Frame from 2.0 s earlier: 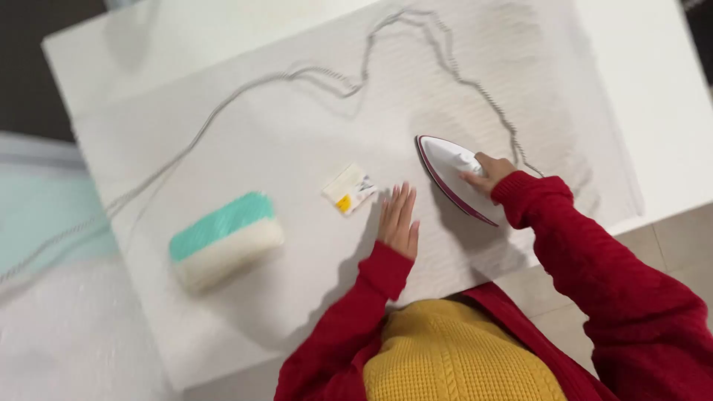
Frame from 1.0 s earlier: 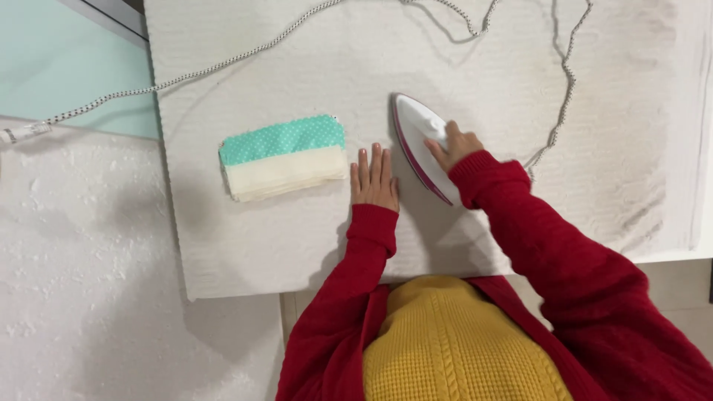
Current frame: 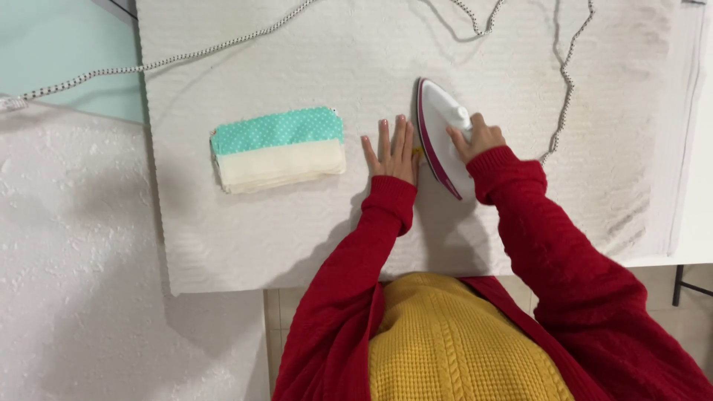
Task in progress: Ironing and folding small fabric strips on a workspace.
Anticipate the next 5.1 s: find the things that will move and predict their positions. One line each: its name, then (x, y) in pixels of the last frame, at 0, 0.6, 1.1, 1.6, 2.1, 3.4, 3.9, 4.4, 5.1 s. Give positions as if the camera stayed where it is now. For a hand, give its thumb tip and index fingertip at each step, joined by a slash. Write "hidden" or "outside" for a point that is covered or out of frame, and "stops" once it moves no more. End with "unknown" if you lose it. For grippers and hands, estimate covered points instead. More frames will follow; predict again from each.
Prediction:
white and magenta iron: (448, 136) (448, 134) (430, 129) (432, 144) (428, 131) (472, 132) (502, 145) (425, 133) (423, 131)
small cream printed fabric piece: (419, 154) (418, 153) hidden hidden hidden (425, 142) (439, 139) (409, 159) (414, 152)
left hand: (416, 154)/(409, 123) (413, 153)/(402, 123) (396, 171)/(384, 141) (397, 170)/(387, 139) (397, 171)/(385, 141) (398, 171)/(389, 139) (431, 153)/(425, 119) (390, 168)/(381, 137) (391, 165)/(380, 136)
right hand: (449, 129)/(471, 128) (448, 126)/(469, 124) (426, 120)/(448, 121) (434, 138)/(455, 135) (426, 120)/(448, 122) (474, 121)/(493, 124) (504, 136)/(524, 141) (421, 126)/(444, 126) (422, 123)/(442, 124)

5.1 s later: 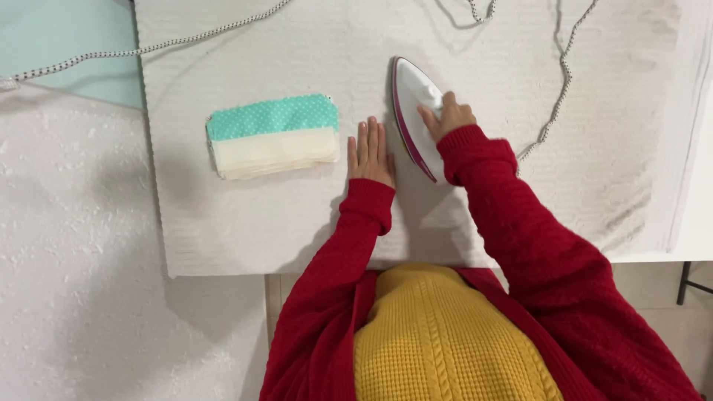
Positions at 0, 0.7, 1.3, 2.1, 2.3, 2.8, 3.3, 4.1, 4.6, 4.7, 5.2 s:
white and magenta iron: (422, 118) (518, 139) (514, 138) (434, 156) (433, 152) (428, 152) (439, 158) (439, 138) (432, 155) stops
small cream printed fabric piece: (413, 139) (418, 131) (428, 155) (417, 172) (417, 172) (417, 172) (417, 172) (422, 170) (414, 173) stops
left hand: (389, 153)/(377, 123) (405, 132)/(393, 115) (427, 189)/(425, 172) (407, 187)/(398, 164) (408, 186)/(398, 166) (409, 188)/(397, 168) (408, 189)/(395, 160) (402, 191)/(408, 170) (405, 193)/(392, 160) stops
right hand: (421, 110)/(442, 112) (519, 130)/(546, 129) (515, 129)/(539, 130) (430, 156)/(451, 142) (428, 150)/(449, 142) (426, 150)/(449, 141) (437, 155)/(460, 146) (438, 134)/(463, 129) (431, 148)/(448, 139) (425, 153)/(447, 143) (426, 150)/(450, 140)

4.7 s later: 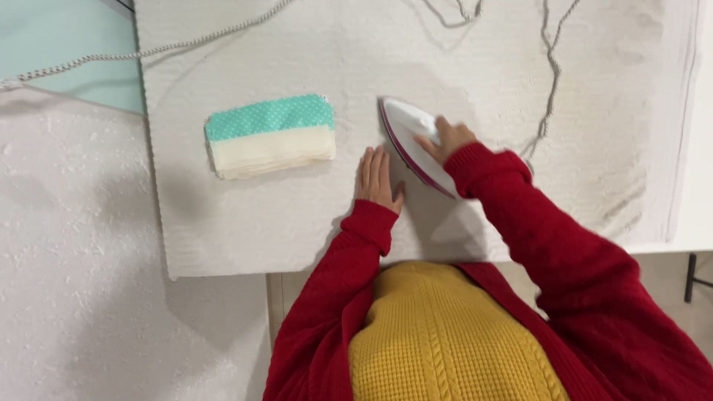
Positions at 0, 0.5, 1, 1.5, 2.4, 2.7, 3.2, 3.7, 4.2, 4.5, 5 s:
white and magenta iron: (420, 145) (422, 146) (424, 132) (449, 138) (508, 133) (505, 133) (503, 137) (414, 122) (425, 137) (412, 116) (417, 124)
small cream printed fabric piece: (407, 164) (409, 164) (412, 164) (411, 152) (420, 146) (423, 144) (422, 128) hidden hidden hidden hidden
left hand: (399, 185)/(383, 152) (398, 186)/(382, 149) (393, 189)/(405, 159) (391, 179)/(399, 156) (417, 138)/(407, 119) (424, 137)/(415, 128) (386, 145)/(382, 126) (391, 158)/(376, 127) stops
right hand: (417, 145)/(438, 134) (417, 142)/(441, 132) (422, 128)/(446, 124) (445, 131)/(470, 126) (522, 158)/(535, 120) (517, 156)/(534, 117) (504, 131)/(521, 133) (413, 123)/(434, 118) (426, 139)/(446, 129) (412, 120)/(431, 111) (414, 130)/(433, 121)

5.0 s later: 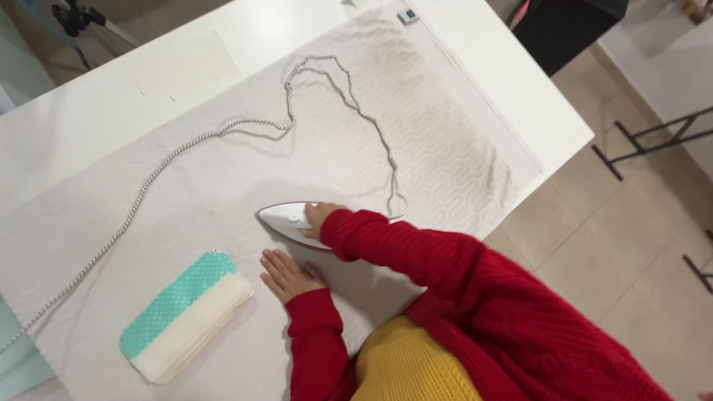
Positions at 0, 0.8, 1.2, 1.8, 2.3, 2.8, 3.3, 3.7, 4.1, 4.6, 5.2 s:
white and magenta iron: (303, 225) (339, 224) (337, 226) (369, 202) (367, 204) (347, 240) (306, 249) (313, 258) (316, 248) (337, 199) (343, 194)
small cream printed fabric piece: hidden (307, 244) (302, 244) (303, 244) (275, 231) (296, 252) (296, 252) (296, 252) (296, 252) (305, 246) (297, 252)
left hand: (306, 263)/(274, 251) (308, 261)/(277, 243) (302, 253)/(273, 238) (291, 240)/(278, 239) (288, 236)/(278, 230) (304, 291)/(284, 276) (295, 291)/(267, 277) (299, 290)/(269, 278) (294, 290)/(265, 277) (290, 246)/(277, 246) (277, 270)/(267, 254)
right hand: (303, 233)/(315, 214) (335, 219)/(353, 205) (338, 223)/(354, 208) (370, 199)/(383, 185) (368, 202)/(382, 189) (346, 238)/(359, 225) (304, 251)/(321, 235) (309, 257)/(324, 241) (314, 245)/(331, 233) (335, 196)/(340, 173) (314, 244)/(309, 242)

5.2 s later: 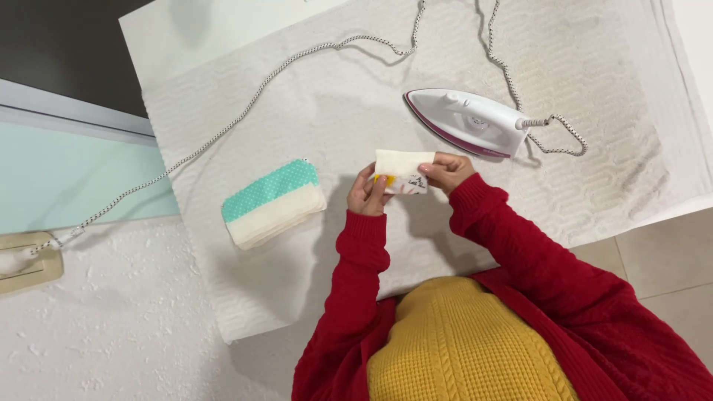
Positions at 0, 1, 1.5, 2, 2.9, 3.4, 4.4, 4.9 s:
small cream printed fabric piece: (403, 172) (425, 187) (423, 196) (421, 193) (392, 185) (391, 185) (428, 222) (416, 194)
left hand: (383, 178)/(378, 162) (412, 187)/(409, 178) (414, 194)/(410, 189) (414, 190)/(409, 187) (375, 182)/(368, 185) (370, 180)/(363, 181) (370, 187)/(368, 186) (407, 204)/(381, 181)
right hand: (424, 166)/(419, 163) (433, 183)/(431, 174) (434, 188)/(436, 180) (431, 185)/(431, 177) (408, 199)/(413, 196) (399, 212)/(402, 200) (436, 189)/(417, 183) (447, 200)/(445, 188)

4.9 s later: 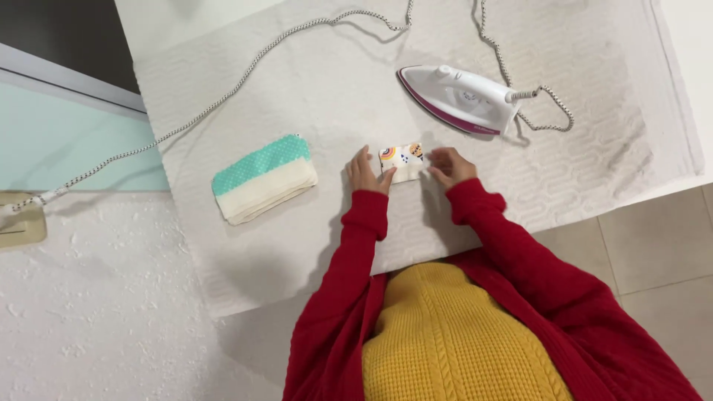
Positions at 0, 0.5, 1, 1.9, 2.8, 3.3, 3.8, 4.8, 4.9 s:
small cream printed fabric piece: (402, 163) (403, 174) (425, 190) (428, 184) (621, 67) (608, 46) hidden hidden hidden
left hand: (393, 171)/(366, 147) (400, 185)/(392, 168) (425, 217)/(425, 187) (435, 211)/(429, 178) unknown
right hand: (432, 167)/(431, 155) (427, 175)/(421, 175) (410, 221)/(408, 179) (437, 170)/(441, 151) (646, 58)/(650, 52) (633, 4)/outside (341, 119)/(341, 101) (286, 147)/(279, 142) (289, 148)/(281, 145)

